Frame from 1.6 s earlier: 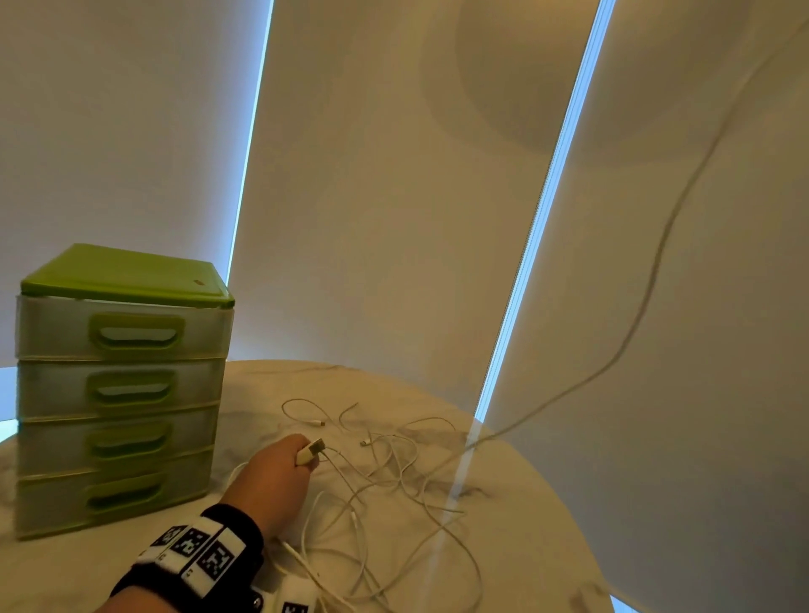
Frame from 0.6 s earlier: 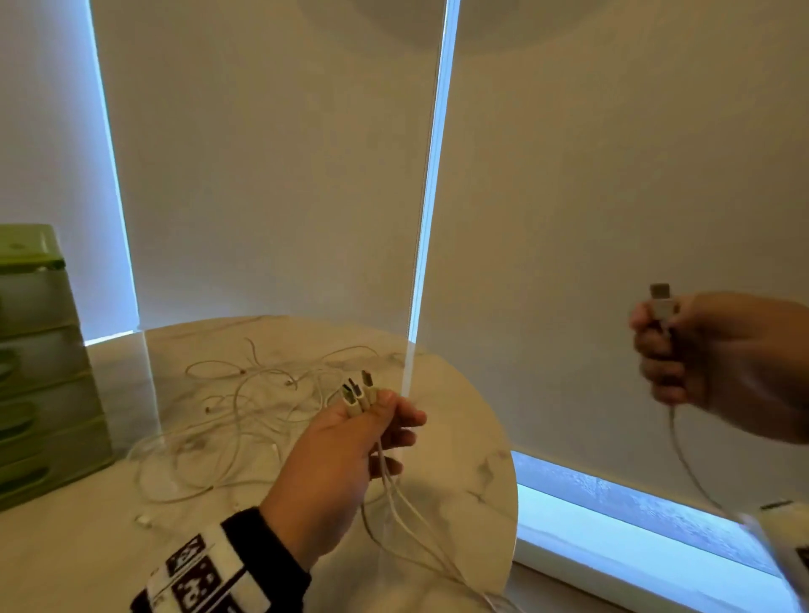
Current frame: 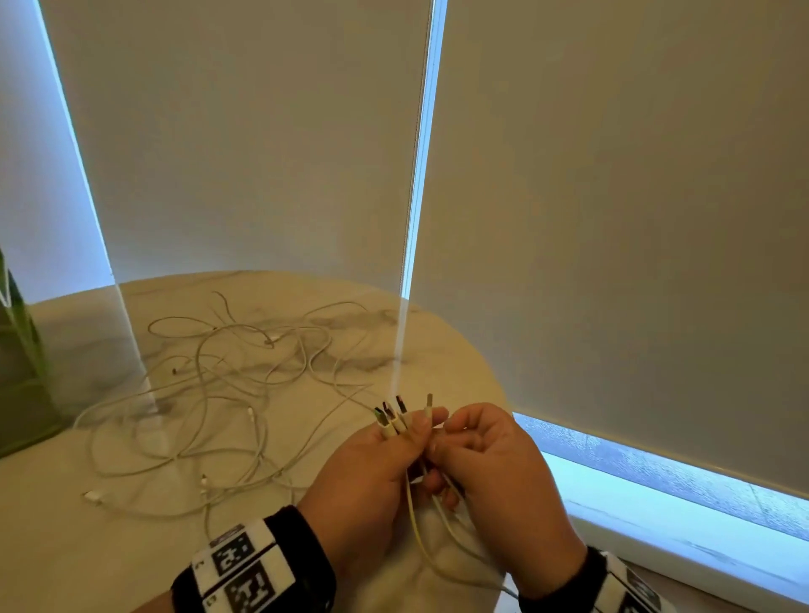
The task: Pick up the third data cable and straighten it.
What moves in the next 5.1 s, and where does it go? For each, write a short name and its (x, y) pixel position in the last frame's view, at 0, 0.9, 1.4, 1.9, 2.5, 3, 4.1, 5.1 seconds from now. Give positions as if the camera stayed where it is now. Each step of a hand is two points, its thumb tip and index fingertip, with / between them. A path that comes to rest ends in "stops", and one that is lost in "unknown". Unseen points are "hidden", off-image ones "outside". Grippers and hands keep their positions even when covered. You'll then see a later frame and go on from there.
bunch of white data cables: (423, 537) (438, 477) (485, 439) (517, 550) (457, 594) (423, 572) (416, 585) hidden
left hand: (431, 421)/(452, 422) (249, 317)/(252, 341) unknown
right hand: (431, 450)/(445, 441) (606, 568)/(651, 596) (712, 469)/(742, 499) outside (469, 434)/(461, 378) (428, 421)/(413, 421) (428, 413)/(416, 391) unknown

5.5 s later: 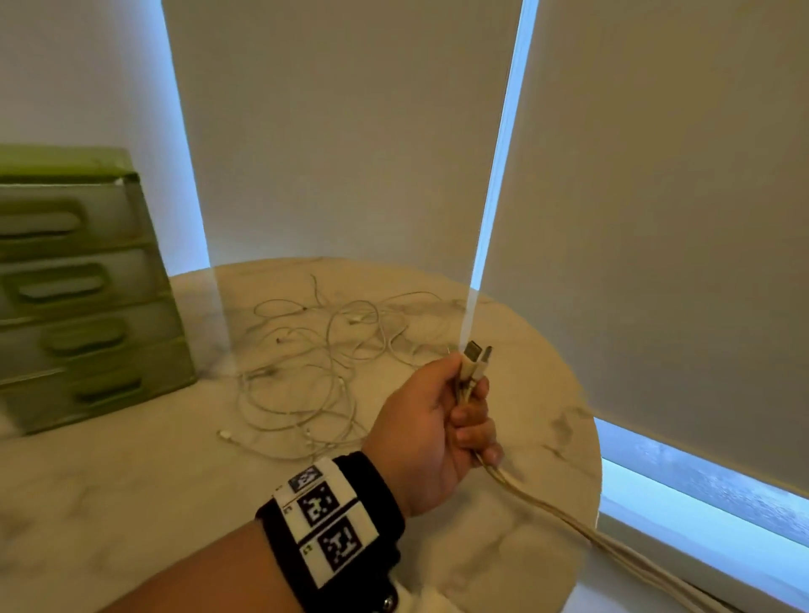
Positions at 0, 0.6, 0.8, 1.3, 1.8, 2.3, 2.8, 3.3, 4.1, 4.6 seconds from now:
bunch of white data cables: hidden hidden (365, 438) (342, 402) (349, 397) (368, 387) (349, 384) (323, 422) (317, 393) (332, 412)
white data cable: (425, 386) (425, 386) (425, 386) (383, 323) (407, 330) (377, 348) (377, 338) (396, 349) (325, 317) (367, 337)

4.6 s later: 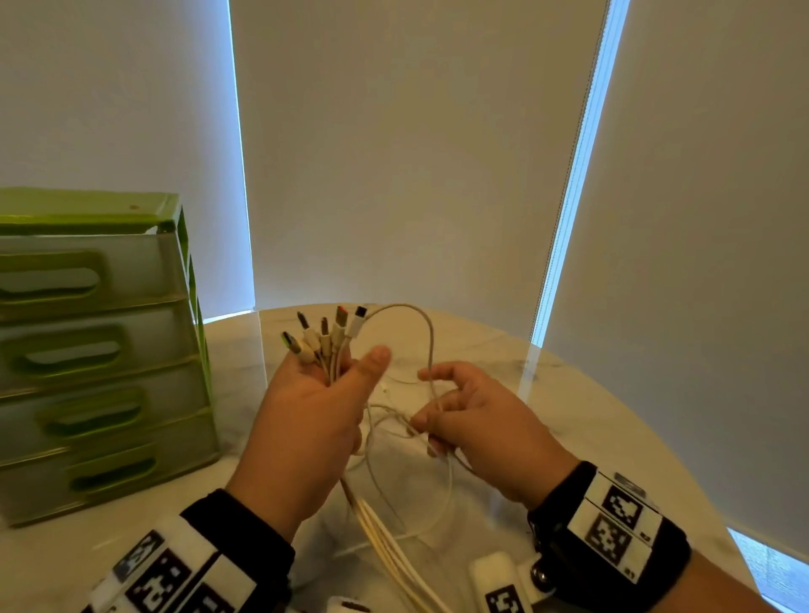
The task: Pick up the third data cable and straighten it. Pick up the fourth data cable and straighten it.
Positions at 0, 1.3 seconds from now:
bunch of white data cables: (386, 550) (324, 475)
white data cable: (445, 455) (445, 360)
left hand: (381, 339)/(356, 371) (197, 162)/(207, 200)
right hand: (417, 422)/(413, 382) (444, 385)/(455, 418)

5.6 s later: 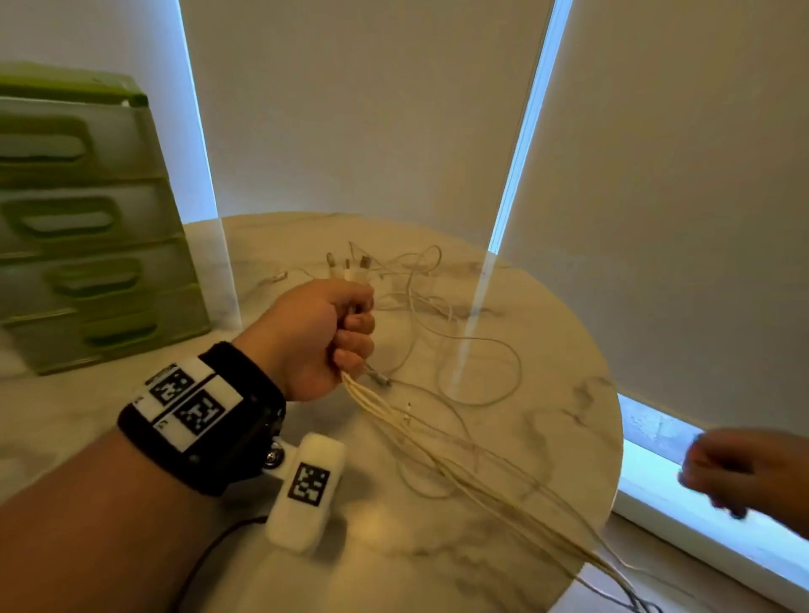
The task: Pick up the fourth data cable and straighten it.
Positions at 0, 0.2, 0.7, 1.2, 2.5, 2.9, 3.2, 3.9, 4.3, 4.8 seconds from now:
bunch of white data cables: (455, 478) (413, 474) (398, 459) (378, 453) (354, 407) (342, 403) (330, 392) (335, 371) (341, 353) (339, 358)
white data cable: (537, 487) (492, 485) (441, 457) hidden hidden hidden hidden hidden hidden hidden
thin white data cable: (415, 303) (415, 303) (391, 313) (383, 310) (416, 293) (405, 277) (415, 286) (433, 267) (443, 252) (441, 258)
left hand: (371, 297)/(359, 306) (363, 319)/(346, 325) (341, 318)/(327, 325) (350, 293)/(341, 304) (291, 277)/(291, 286) (304, 294)/(301, 301) (305, 294)/(300, 300) (303, 268)/(294, 273) (312, 255)/(313, 270) (316, 262)/(317, 274)
right hand: (684, 501)/(715, 510) (509, 374)/(517, 394) (404, 365)/(392, 361) (380, 332)/(379, 328) (428, 306)/(401, 340) (418, 240)/(416, 262) (431, 293)/(409, 290) (455, 245)/(457, 259) (511, 220)/(513, 201) (509, 218)/(499, 219)

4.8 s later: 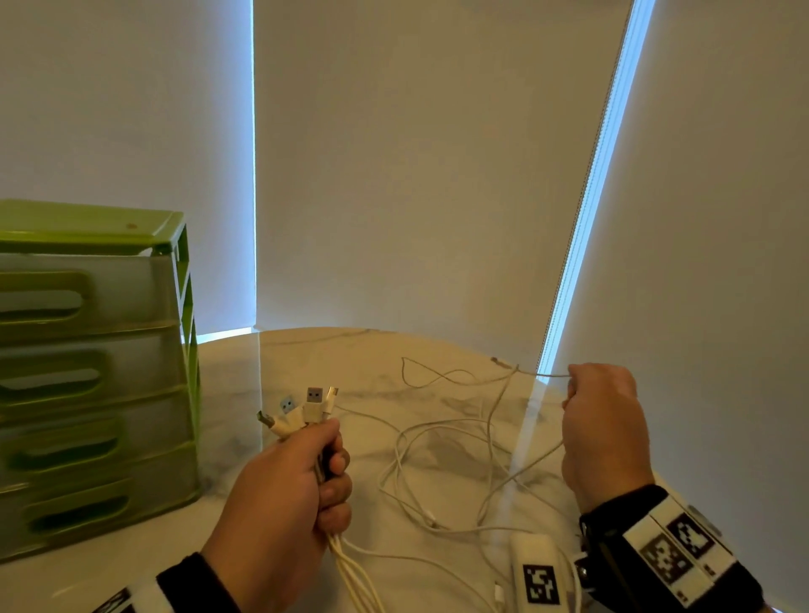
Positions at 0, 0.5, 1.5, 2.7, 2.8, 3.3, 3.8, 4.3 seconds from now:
bunch of white data cables: (354, 579) (353, 580) (354, 547) (318, 557) (310, 558) (366, 493) (389, 530) (391, 531)
thin white data cable: (493, 411) (496, 426) (457, 427) (447, 455) (459, 452) (467, 401) (448, 419) (450, 414)
left hand: (337, 423)/(336, 443) (336, 424)/(335, 446) (331, 409)/(360, 421) (244, 376)/(234, 388) (250, 373)/(239, 394) (423, 521)/(404, 533) (443, 560)/(437, 571) (445, 554)/(443, 565)
right hand: (582, 371)/(567, 369) (535, 376)/(528, 369) (392, 497)/(374, 481) (495, 532)/(483, 543) (483, 494)/(480, 518) (433, 499)/(401, 462) (452, 393)/(460, 401) (462, 402)/(451, 421)

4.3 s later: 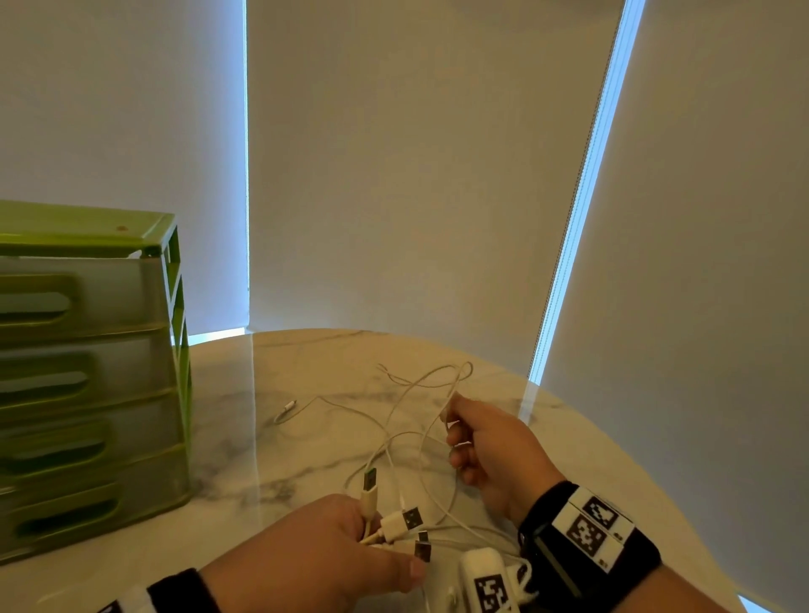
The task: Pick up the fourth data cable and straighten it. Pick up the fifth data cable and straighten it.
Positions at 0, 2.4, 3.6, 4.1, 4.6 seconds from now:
bunch of white data cables: (382, 531) outside outside outside (351, 612)
thin white data cable: (442, 415) outside (479, 450) (601, 463) (734, 526)
left hand: (435, 553)/(432, 564) (339, 415)/(307, 449) (267, 384)/(365, 408) (186, 386)/(236, 436) (170, 392)/(212, 425)
right hand: (453, 402)/(443, 422) outside (494, 353)/(460, 378) outside outside

